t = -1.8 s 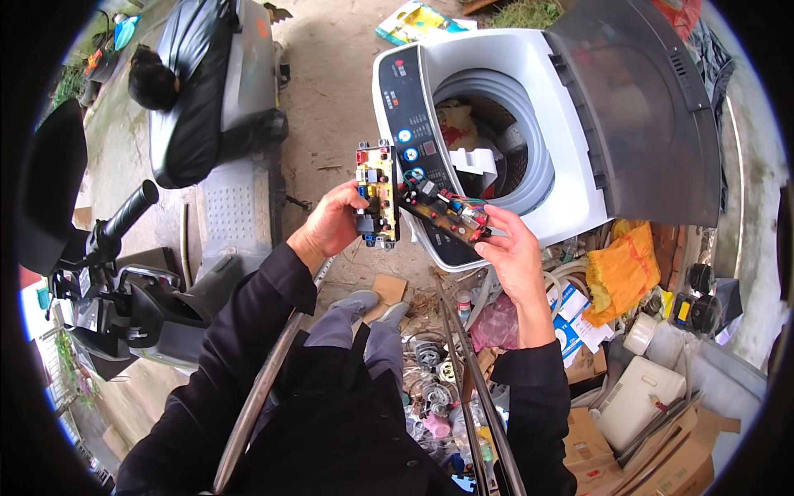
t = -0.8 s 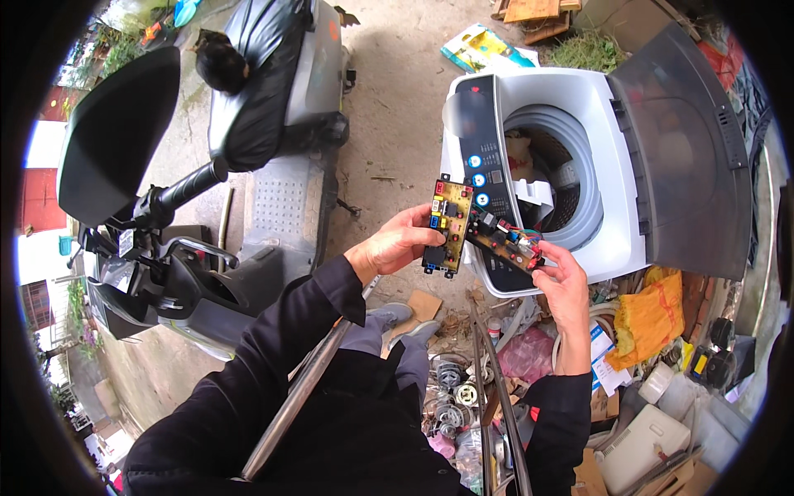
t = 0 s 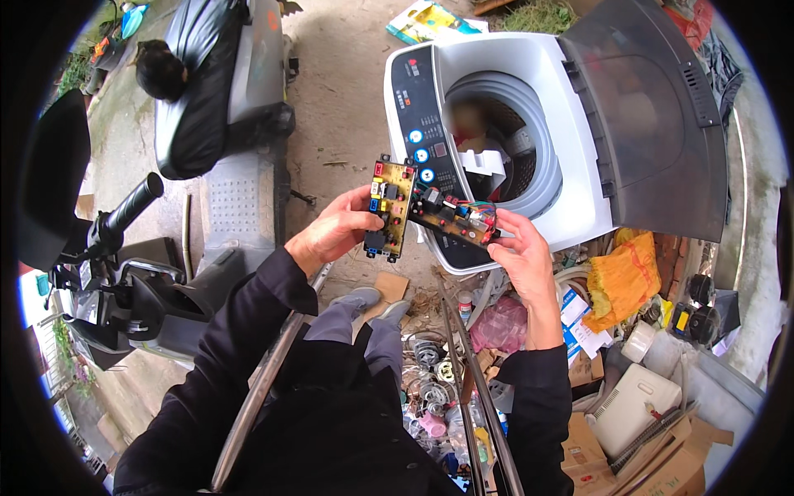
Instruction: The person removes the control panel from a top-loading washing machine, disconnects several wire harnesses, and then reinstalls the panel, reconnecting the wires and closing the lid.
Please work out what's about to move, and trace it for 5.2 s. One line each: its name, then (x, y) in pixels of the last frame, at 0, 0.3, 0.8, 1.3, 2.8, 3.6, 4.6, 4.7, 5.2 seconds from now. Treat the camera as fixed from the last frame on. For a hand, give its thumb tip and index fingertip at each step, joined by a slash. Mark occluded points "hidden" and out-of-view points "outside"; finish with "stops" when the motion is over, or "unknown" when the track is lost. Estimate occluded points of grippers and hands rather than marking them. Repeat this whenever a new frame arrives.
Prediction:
yellow circuit board: (390, 208) (388, 219) (394, 277) (432, 206) (451, 243) (458, 244) (443, 224) (432, 200) (460, 178)
dark circuit board with colored wires: (454, 217) (455, 222) (464, 243) (478, 253) stops
left hand: (382, 224)/(400, 193) (374, 236)/(399, 206) (375, 293)/(410, 269) (421, 213)/(435, 188) (475, 260)/(471, 243) (484, 255)/(481, 242) (473, 228)/(466, 221) (465, 199)/(442, 199) (463, 204)/(452, 159)
right hand: (490, 247)/(499, 209) (493, 246)/(496, 208) (494, 241)/(494, 203) (504, 247)/(513, 194) (517, 240)/(523, 238) stops

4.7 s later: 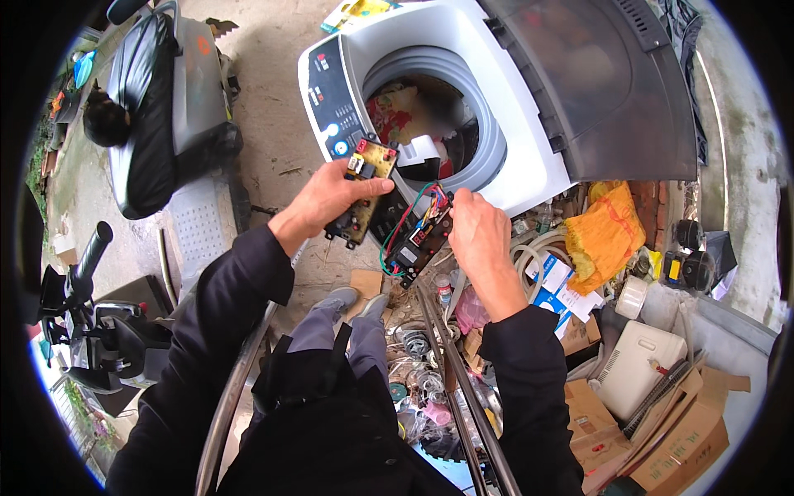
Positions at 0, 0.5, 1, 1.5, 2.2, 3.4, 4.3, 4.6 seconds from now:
yellow circuit board: (362, 192) (389, 163) (382, 161) (373, 168) stops
left hand: (392, 184)/(374, 188) (397, 190)/(378, 146) (389, 186)/(383, 130) (419, 238)/(400, 206) (439, 233)/(411, 217) (436, 247)/(402, 229) (422, 241)/(416, 224) (417, 237)/(416, 221)
right hand: (462, 221)/(466, 209) (463, 216)/(468, 213) (460, 216)/(468, 214) (457, 217)/(469, 214) (463, 220)/(469, 217) (469, 143)/(469, 148) (459, 202)/(452, 194) (455, 211)/(447, 203)

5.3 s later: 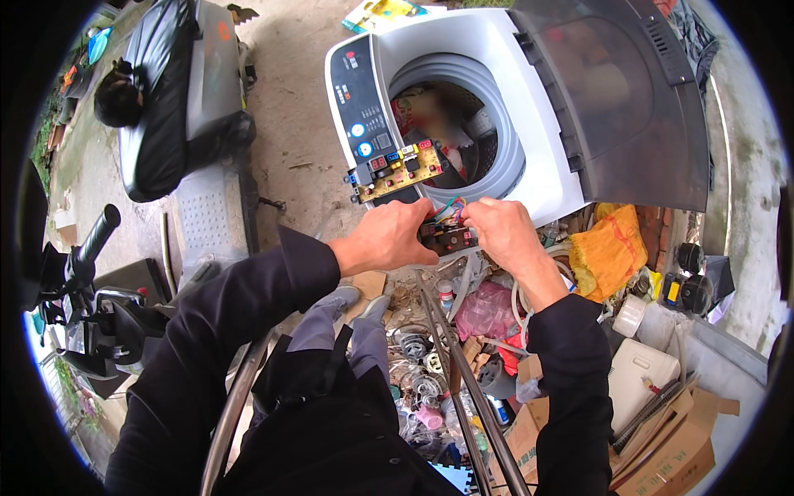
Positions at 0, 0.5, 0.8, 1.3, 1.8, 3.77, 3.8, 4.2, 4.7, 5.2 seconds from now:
left hand: (435, 262)/(423, 221) (439, 264)/(429, 227) (435, 264)/(427, 225) (445, 237)/(435, 222) stops

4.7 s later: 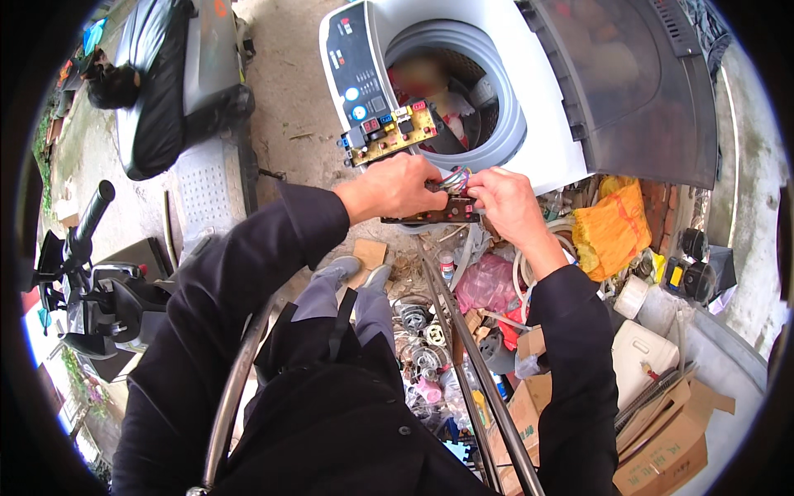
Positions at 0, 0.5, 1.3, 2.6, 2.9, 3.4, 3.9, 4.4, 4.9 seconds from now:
dark circuit board with colored wires: (437, 211) (437, 210) (423, 204) (433, 210) (428, 204) (462, 147) (488, 135) (493, 138) (486, 132)
left hand: (440, 200)/(433, 188) (438, 200)/(430, 189) (435, 195)/(426, 185) (426, 220)/(423, 180) (428, 219)/(425, 175) (483, 145)/(464, 122) (505, 121)/(480, 135) (506, 131)/(490, 136) (497, 117)/(487, 118)
right hand: (479, 192)/(472, 188) (477, 194)/(471, 185) (465, 194)/(464, 188) (456, 196)/(462, 190) (453, 195)/(457, 190) (474, 172)/(470, 176) (477, 163)/(473, 175) (481, 163)/(467, 174) (483, 158)/(469, 166)

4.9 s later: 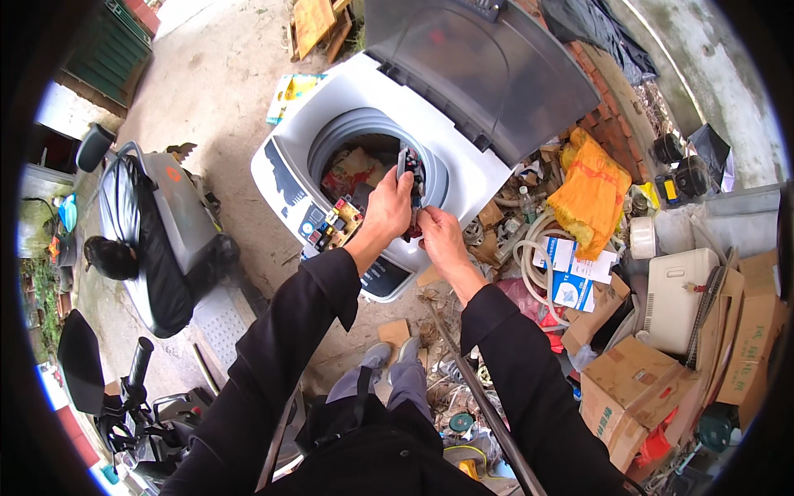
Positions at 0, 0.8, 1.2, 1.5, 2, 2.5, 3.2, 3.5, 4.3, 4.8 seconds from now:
dark circuit board with colored wires: (411, 190) (424, 186) (432, 190) (432, 191) (430, 192) (427, 192) (429, 194) (416, 181) (439, 187) (439, 177)
left hand: (411, 174)/(408, 177) (423, 173)/(423, 166) (431, 175)/(433, 176) (430, 174)/(429, 194) (427, 175)/(423, 193) (424, 175)/(416, 191) (431, 174)/(419, 191) (417, 162)/(419, 175) (441, 177)/(435, 189) (442, 179)/(434, 183)
right hand: (419, 212)/(412, 224) (415, 208)/(415, 226) (418, 215)/(413, 230) (424, 215)/(417, 229) (423, 214)/(418, 230) (421, 213)/(417, 230) (421, 213)/(416, 229) (415, 217)/(423, 234) (436, 199)/(436, 214) (442, 197)/(442, 211)

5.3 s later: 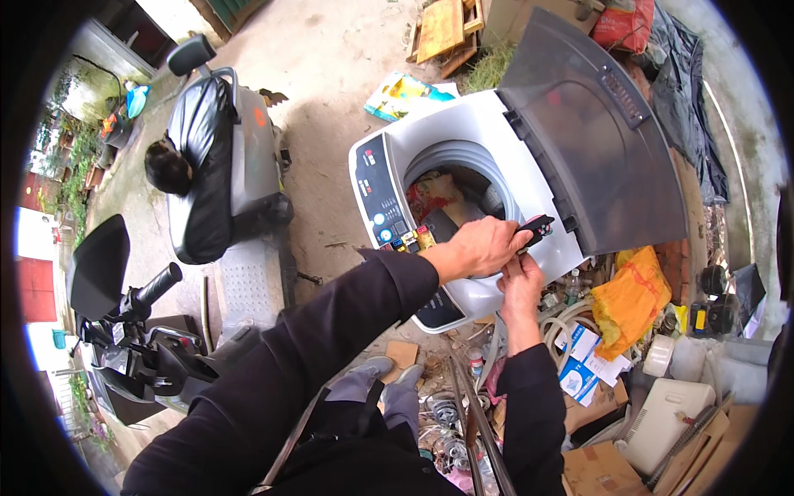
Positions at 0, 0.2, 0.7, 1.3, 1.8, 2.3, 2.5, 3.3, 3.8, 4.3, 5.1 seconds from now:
dark circuit board with colored wires: (527, 236) (523, 226) (518, 229) (521, 238) (496, 263) (494, 246) (500, 249) (513, 232) (505, 242) stops
left hand: (528, 237)/(508, 241) (527, 230)/(509, 234) (518, 225)/(501, 238) (523, 238)/(506, 241) (487, 287)/(493, 247) (501, 240)/(496, 252) (517, 231)/(503, 265) (522, 224)/(495, 240) (518, 226)/(493, 242) (524, 228)/(507, 259) (521, 228)/(509, 246)
right hand: (511, 248)/(507, 257) (507, 241)/(504, 249) (506, 248)/(500, 259) (508, 258)/(503, 266) (502, 268)/(497, 262) (494, 256)/(487, 262) (503, 254)/(493, 260) (505, 249)/(500, 260) (503, 250)/(500, 261) (504, 263)/(496, 271) (504, 255)/(502, 268)

